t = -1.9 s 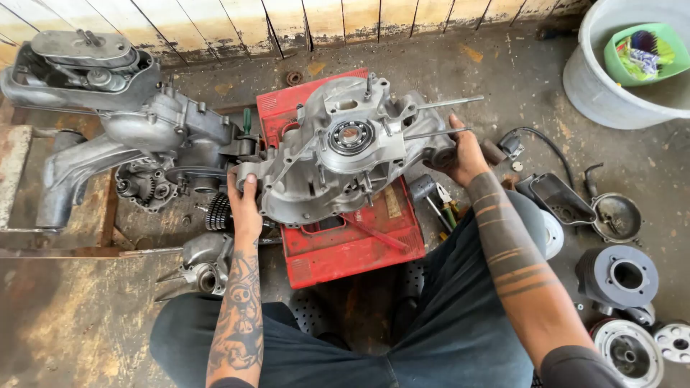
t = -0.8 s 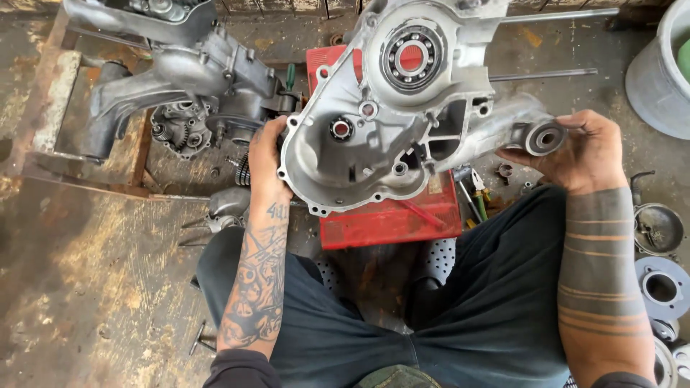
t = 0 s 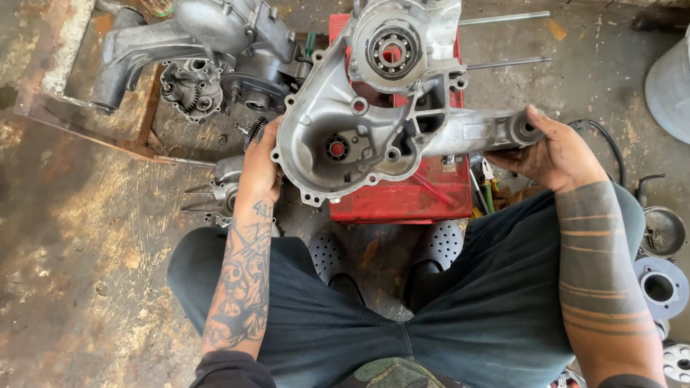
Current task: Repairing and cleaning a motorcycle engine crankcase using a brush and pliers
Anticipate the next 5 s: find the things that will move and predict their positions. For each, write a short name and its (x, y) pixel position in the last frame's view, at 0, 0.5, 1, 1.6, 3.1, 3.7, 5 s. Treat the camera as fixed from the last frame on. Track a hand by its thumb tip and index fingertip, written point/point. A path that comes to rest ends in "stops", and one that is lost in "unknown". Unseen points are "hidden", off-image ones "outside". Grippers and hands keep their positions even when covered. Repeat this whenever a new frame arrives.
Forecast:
silver engine crankcase half: (375, 112) (381, 113) (404, 115) (418, 101) (408, 86) (408, 85) (415, 66)
left hand: (274, 124)/(291, 121) (278, 127)/(295, 134) (311, 123)/(319, 134) (322, 103)/(337, 110) (334, 132)/(336, 143) (323, 80)/(312, 96) (386, 148)/(349, 62)
right hand: (533, 108)/(512, 114) (533, 109)/(513, 117) (538, 124)/(516, 135) (550, 107)/(528, 118) (508, 42)/(505, 52) (496, 99)/(495, 128) (439, 167)/(440, 152)

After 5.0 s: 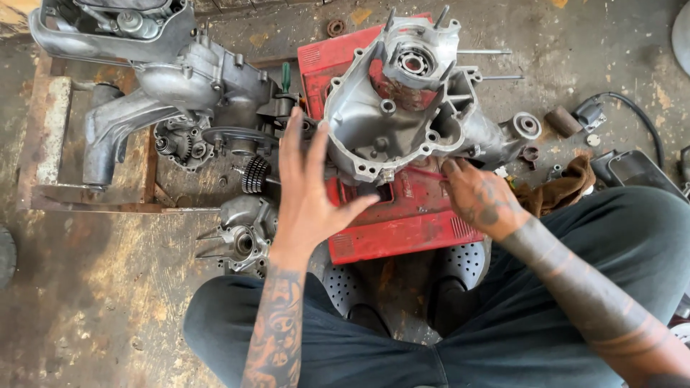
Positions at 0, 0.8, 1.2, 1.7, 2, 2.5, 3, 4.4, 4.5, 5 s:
silver engine crankcase half: (400, 109) (407, 119) (410, 122) (409, 116) (403, 118) (407, 120) (413, 119) (419, 120) (421, 117) (433, 108)
red toothbrush: (427, 172) (483, 191) (480, 221) (430, 185) (463, 207) (447, 213) (425, 192) (418, 184) (417, 185) (405, 186)
left hand: (383, 195)/(327, 119) (399, 179)/(371, 150) (394, 186)/(361, 152) (392, 183)/(359, 149) (387, 184)/(355, 153) (379, 187)/(361, 151) (380, 187)/(365, 144) (374, 181)/(352, 118) (370, 177)/(352, 117) (373, 171)/(352, 113)
right hand: (448, 188)/(448, 170) (524, 209)/(529, 223) (488, 251)/(472, 248) (442, 201)/(437, 192) (478, 228)/(476, 222) (460, 234)/(457, 226) (448, 206)/(455, 200) (443, 199)/(447, 198) (442, 204)/(448, 203) (409, 215)/(398, 229)

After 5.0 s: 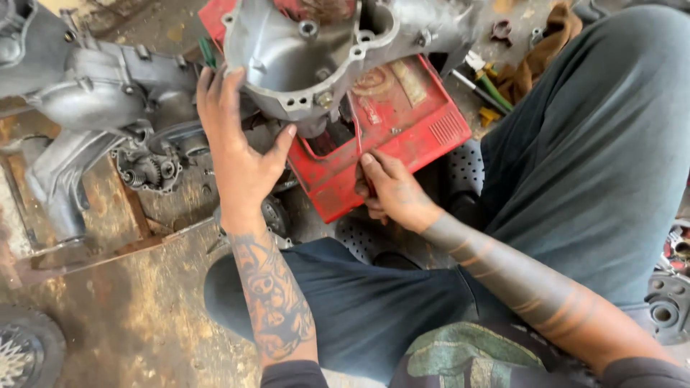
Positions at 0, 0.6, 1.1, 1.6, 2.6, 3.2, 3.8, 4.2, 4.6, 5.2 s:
silver engine crankcase half: (323, 32) (316, 33) (312, 34) (312, 43) (309, 34) (303, 57) (309, 64) (304, 66) (309, 63) (316, 75)
red toothbrush: (357, 135) (349, 148) (366, 142) (411, 109) (340, 140) (488, 66) (488, 80) (478, 85) (484, 98) (514, 51)
left hand: (298, 124)/(242, 71) (297, 124)/(237, 71) (297, 125)/(233, 75) (297, 133)/(232, 85) (298, 133)/(227, 82) (287, 145)/(225, 96) (282, 153)/(232, 103) (278, 156)/(230, 110) (287, 155)/(234, 109) (269, 161)/(242, 116)
right hand: (366, 159)/(362, 177) (357, 171)/(353, 189) (369, 162)/(359, 177) (411, 130)/(396, 139) (342, 160)/(328, 179) (511, 92)/(516, 84) (508, 102)/(518, 99) (490, 103)/(490, 100) (491, 112)/(488, 111) (520, 78)/(509, 79)

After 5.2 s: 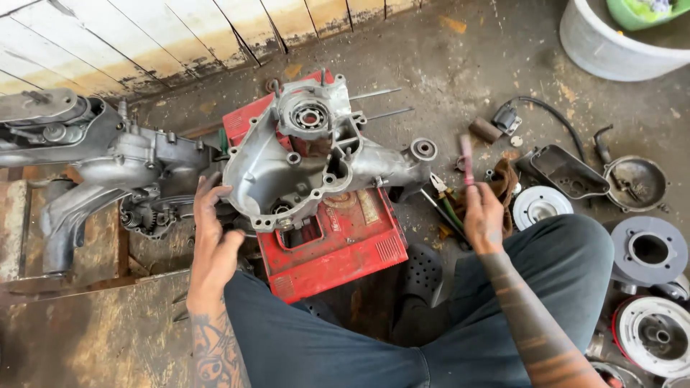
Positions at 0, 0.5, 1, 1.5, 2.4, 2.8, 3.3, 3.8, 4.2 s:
red toothbrush: (469, 167) (389, 150) (380, 165) (399, 191) (398, 270) (260, 261) (181, 234) (184, 231) (191, 228)
left hand: (244, 227)/(231, 191) (288, 186)/(267, 162) (285, 186)/(268, 165) (281, 188)/(270, 165) (362, 266)/(341, 228) (243, 248)/(247, 220) (150, 225)/(162, 201) (159, 221)/(171, 197) (167, 221)/(177, 197)
right hand: (471, 189)/(464, 186) (398, 165)/(401, 173) (407, 187)/(403, 191) (414, 214)/(409, 211) (401, 299)/(393, 281) (360, 254)/(360, 219) (381, 187)/(343, 163) (378, 191)/(341, 166) (383, 180)/(349, 154)

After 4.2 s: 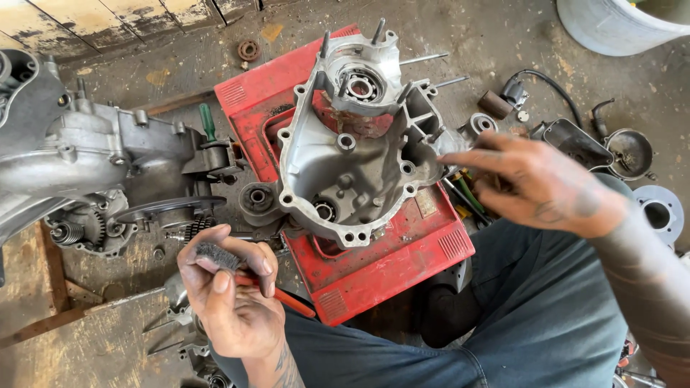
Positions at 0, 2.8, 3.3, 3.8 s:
silver engine crankcase half: (359, 143) (394, 167) (398, 159) (406, 148)
red toothbrush: (254, 280) (540, 61) (584, 94) (590, 94)
left hand: (219, 276)/(220, 232) (365, 206)/(352, 133) (365, 208)/(352, 131) (370, 209)/(357, 128)
right hand: (489, 186)/(443, 153) (600, 55)/(619, 19) (664, 55)/(673, 53) (668, 65)/(673, 68)

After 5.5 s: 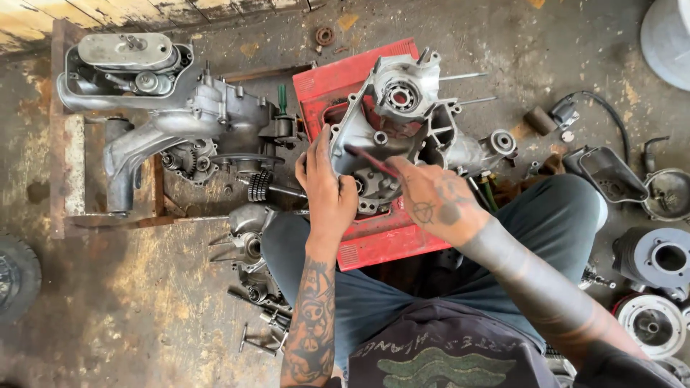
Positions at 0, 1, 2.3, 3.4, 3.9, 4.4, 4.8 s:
silver engine crankcase half: (392, 141) (391, 138) (371, 128) stops
red toothbrush: (377, 164) hidden (505, 245) (239, 185) (247, 186) (248, 181) (252, 180)
left hand: (342, 181)/(329, 126) (347, 183)/(331, 129) (394, 244)/(397, 214) (255, 195)/(250, 187) (265, 188)/(255, 175) (264, 181)/(255, 171) (263, 181)/(259, 170)
right hand: (403, 186)/(394, 163) (425, 138)/(420, 125) (499, 271)/(487, 279) (443, 204)/(420, 158) (448, 215)/(421, 166) (448, 222)/(426, 170) (444, 223)/(428, 167)

